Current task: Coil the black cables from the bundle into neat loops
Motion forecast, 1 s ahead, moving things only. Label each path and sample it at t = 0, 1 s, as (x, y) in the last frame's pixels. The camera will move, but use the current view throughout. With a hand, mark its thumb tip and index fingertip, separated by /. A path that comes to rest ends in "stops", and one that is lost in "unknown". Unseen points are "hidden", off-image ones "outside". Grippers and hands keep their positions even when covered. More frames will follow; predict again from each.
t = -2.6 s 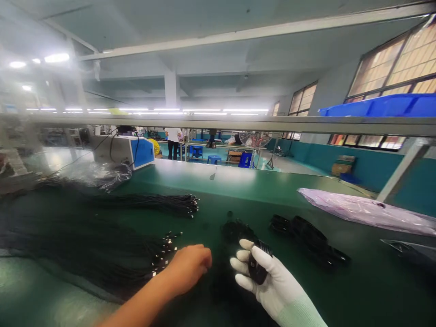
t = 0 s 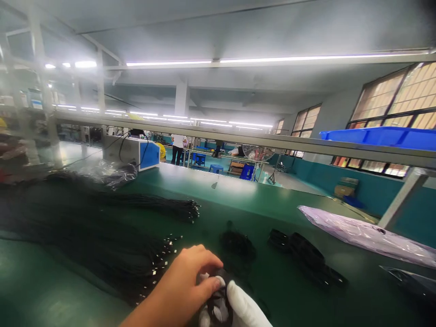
black cable: (220, 300) (209, 289)
left hand: (212, 282)/(223, 273) (209, 294)/(205, 298)
right hand: (231, 282)/(209, 281) (204, 320)/(199, 290)

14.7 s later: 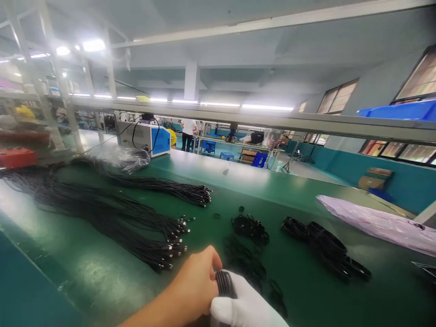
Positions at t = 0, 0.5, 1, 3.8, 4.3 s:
black cable: (225, 286) (224, 284) (269, 256) (236, 277) (233, 262)
left hand: (216, 285)/(219, 273) (207, 275)/(215, 275) (218, 260)/(226, 266) (229, 265)/(248, 254) (223, 250)/(224, 256)
right hand: (211, 305)/(205, 294) (219, 297)/(211, 289) (262, 242)/(253, 239) (246, 256)/(222, 260) (232, 281)/(224, 258)

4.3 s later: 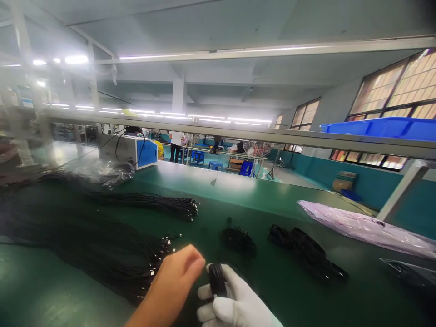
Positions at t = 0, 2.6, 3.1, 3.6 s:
left hand: (207, 269)/(209, 275) (106, 233)/(105, 227) (135, 232)/(137, 234) (174, 246)/(187, 243)

